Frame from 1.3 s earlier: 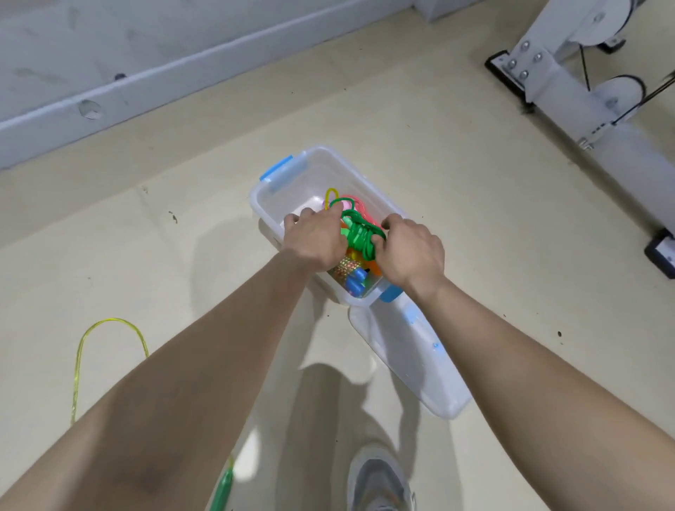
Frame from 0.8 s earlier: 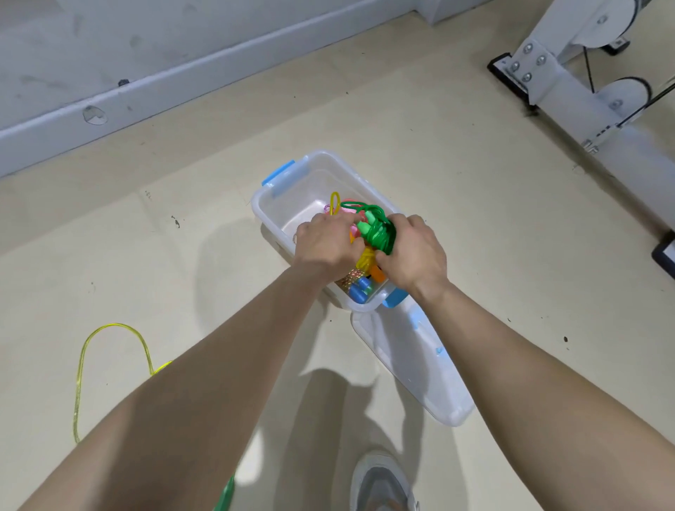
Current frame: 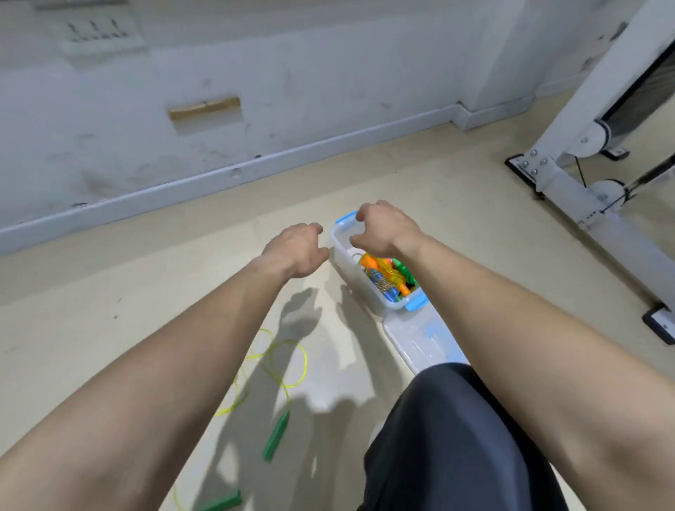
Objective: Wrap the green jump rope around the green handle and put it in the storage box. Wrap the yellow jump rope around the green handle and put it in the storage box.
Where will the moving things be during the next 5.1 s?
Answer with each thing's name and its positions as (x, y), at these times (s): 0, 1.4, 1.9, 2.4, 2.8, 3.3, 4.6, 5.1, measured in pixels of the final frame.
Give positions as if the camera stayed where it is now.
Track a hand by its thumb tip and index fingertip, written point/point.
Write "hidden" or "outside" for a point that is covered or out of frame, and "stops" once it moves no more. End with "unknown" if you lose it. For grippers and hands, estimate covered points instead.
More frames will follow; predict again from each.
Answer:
yellow jump rope with green handles: (269, 385) (237, 396) (164, 411) outside outside outside outside outside
left hand: (323, 247)/(316, 228) (230, 477)/(225, 461) (162, 401)/(169, 395) outside/(138, 455) (121, 459)/(157, 462) (144, 484)/(165, 465) (193, 486)/(213, 490) outside/(213, 508)
right hand: (355, 237)/(360, 216) (273, 420)/(272, 426) (202, 389)/(183, 395) (143, 473)/(155, 473) (151, 473)/(173, 478) (168, 465)/(172, 462) (183, 482)/(211, 464) (188, 456)/(195, 448)

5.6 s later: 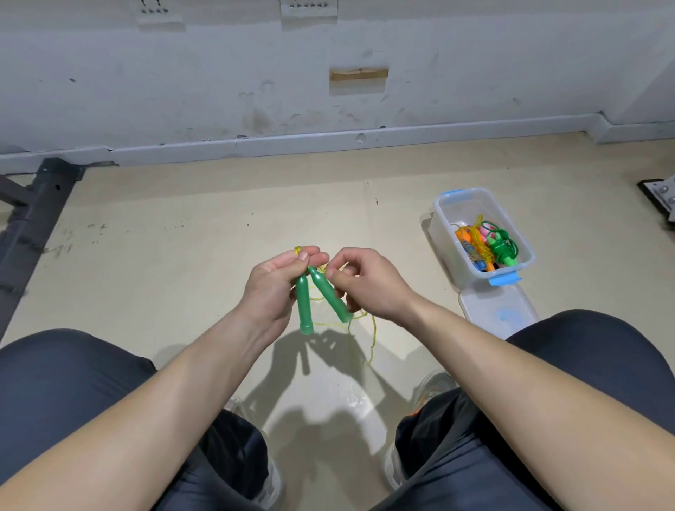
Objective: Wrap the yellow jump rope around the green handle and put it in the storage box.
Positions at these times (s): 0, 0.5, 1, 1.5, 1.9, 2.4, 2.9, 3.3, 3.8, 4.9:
yellow jump rope with green handles: (317, 290) (305, 290) (301, 280) (310, 270) (304, 262) (312, 278) (310, 279) (318, 283) (308, 281) (310, 296)
left hand: (309, 255)/(319, 254) (293, 251)/(303, 246) (297, 250)/(295, 228) (308, 256)/(299, 233) (290, 242)/(289, 224) (304, 255)/(316, 237) (298, 260)/(311, 240) (310, 266)/(323, 245) (303, 260)/(319, 240) (323, 279)/(338, 273)
right hand: (330, 273)/(331, 280) (315, 294)/(306, 262) (309, 287)/(290, 270) (295, 323)/(292, 279) (302, 310)/(294, 307) (350, 262)/(342, 265) (333, 258)/(329, 265) (343, 250)/(338, 261) (342, 261)/(336, 268) (338, 258)/(335, 261)

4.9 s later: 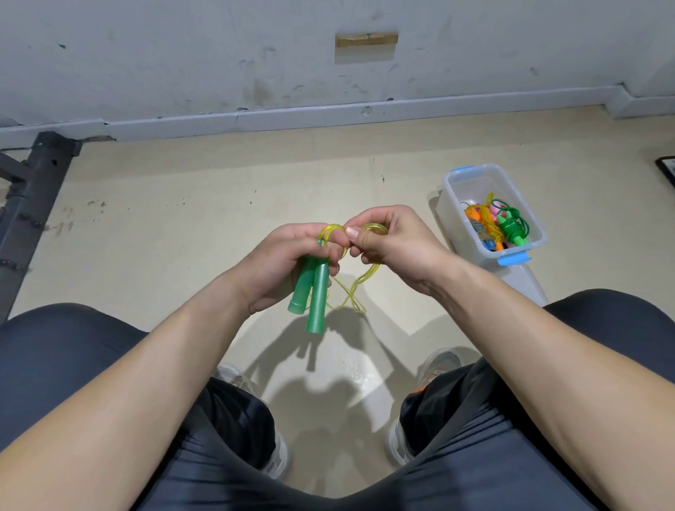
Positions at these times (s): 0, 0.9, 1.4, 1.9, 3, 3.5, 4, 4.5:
yellow jump rope with green handles: (319, 274) (327, 281) (327, 279) (328, 281) (328, 287) (326, 279) stops
left hand: (333, 256)/(348, 249) (343, 240)/(345, 246) (341, 244)/(339, 241) (348, 253)/(353, 262) (345, 258)/(354, 264) (336, 247)/(342, 257) (334, 248)/(344, 256) (335, 253)/(335, 239)
right hand: (347, 234)/(345, 238) (350, 254)/(342, 244) (353, 253)/(347, 253) (355, 249)/(352, 245) (358, 260)/(356, 258) (349, 250)/(348, 245) (340, 248)/(347, 244) (341, 256)/(352, 254)

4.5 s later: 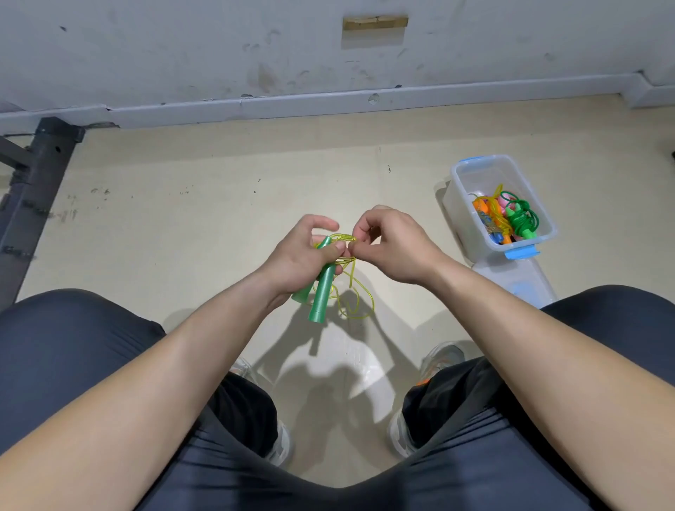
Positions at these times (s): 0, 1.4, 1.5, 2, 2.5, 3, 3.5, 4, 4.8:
yellow jump rope with green handles: (328, 274) (294, 246) (295, 242) (300, 251) (315, 224) (325, 236) (324, 242) (319, 229) (337, 247)
left hand: (340, 244)/(340, 230) (263, 226)/(267, 223) (266, 225)/(269, 223) (259, 221)/(263, 216) (314, 206)/(317, 200) (327, 209)/(333, 201) (332, 216)/(338, 208) (320, 210)/(324, 203) (348, 229)/(354, 213)
right hand: (347, 247)/(358, 245) (371, 244)/(377, 260) (379, 239)/(393, 254) (429, 295)/(430, 299) (389, 286)/(392, 258) (397, 214)/(387, 210) (353, 221)/(350, 248) (409, 240)/(431, 232) (368, 215)/(369, 241)

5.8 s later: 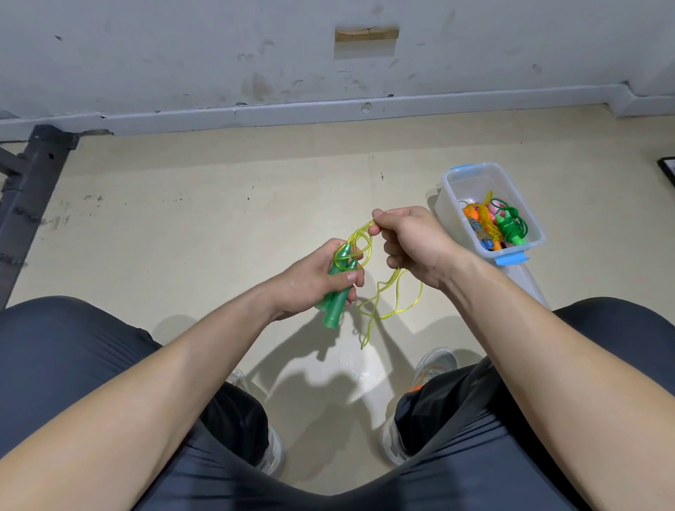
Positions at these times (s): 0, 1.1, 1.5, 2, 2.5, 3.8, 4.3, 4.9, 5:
yellow jump rope with green handles: (345, 272) (336, 275) (341, 278) (349, 286) (348, 289) (353, 288) (354, 283) stops
left hand: (354, 274)/(358, 259) (349, 253)/(357, 236) (354, 256)/(363, 242) (360, 253)/(374, 268) (358, 266)/(368, 282) (361, 279)/(372, 287) (356, 281)/(369, 278) (355, 283)/(365, 287) (358, 288)/(370, 293)
right hand: (372, 213)/(373, 232) (350, 242)/(363, 261) (371, 254)/(363, 269) (359, 247)/(371, 261) (374, 263)/(370, 275) (368, 251)/(377, 259) (371, 249)/(386, 249) (374, 249)/(381, 260) (378, 248)/(381, 257)

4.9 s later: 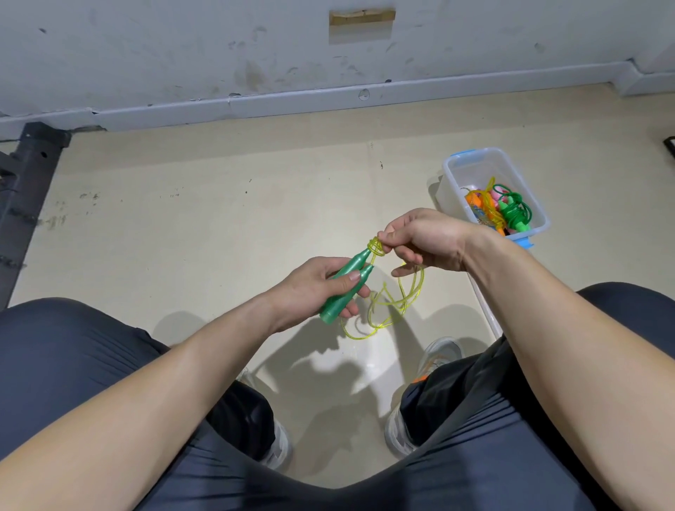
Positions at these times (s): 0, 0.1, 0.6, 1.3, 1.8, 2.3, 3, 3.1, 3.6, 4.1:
yellow jump rope with green handles: (356, 276) (361, 278) (360, 278) (358, 275) (356, 288) (351, 286) (328, 250) (327, 248) (326, 230) (326, 222)
left hand: (357, 276)/(368, 279) (360, 280)/(372, 285) (366, 279)/(373, 282) (359, 280)/(371, 278) (348, 243)/(373, 277) (336, 241)/(355, 249) (298, 229)/(310, 223) (295, 226)/(307, 224) (304, 224)/(310, 215) (308, 215)/(321, 213)
right hand: (376, 240)/(383, 251) (379, 239)/(383, 249) (389, 243)/(385, 247) (376, 235)/(375, 240) (355, 250)/(361, 257) (349, 237)/(360, 245) (328, 263)/(321, 263) (319, 267)/(312, 265) (334, 255)/(335, 257) (343, 245)/(330, 240)

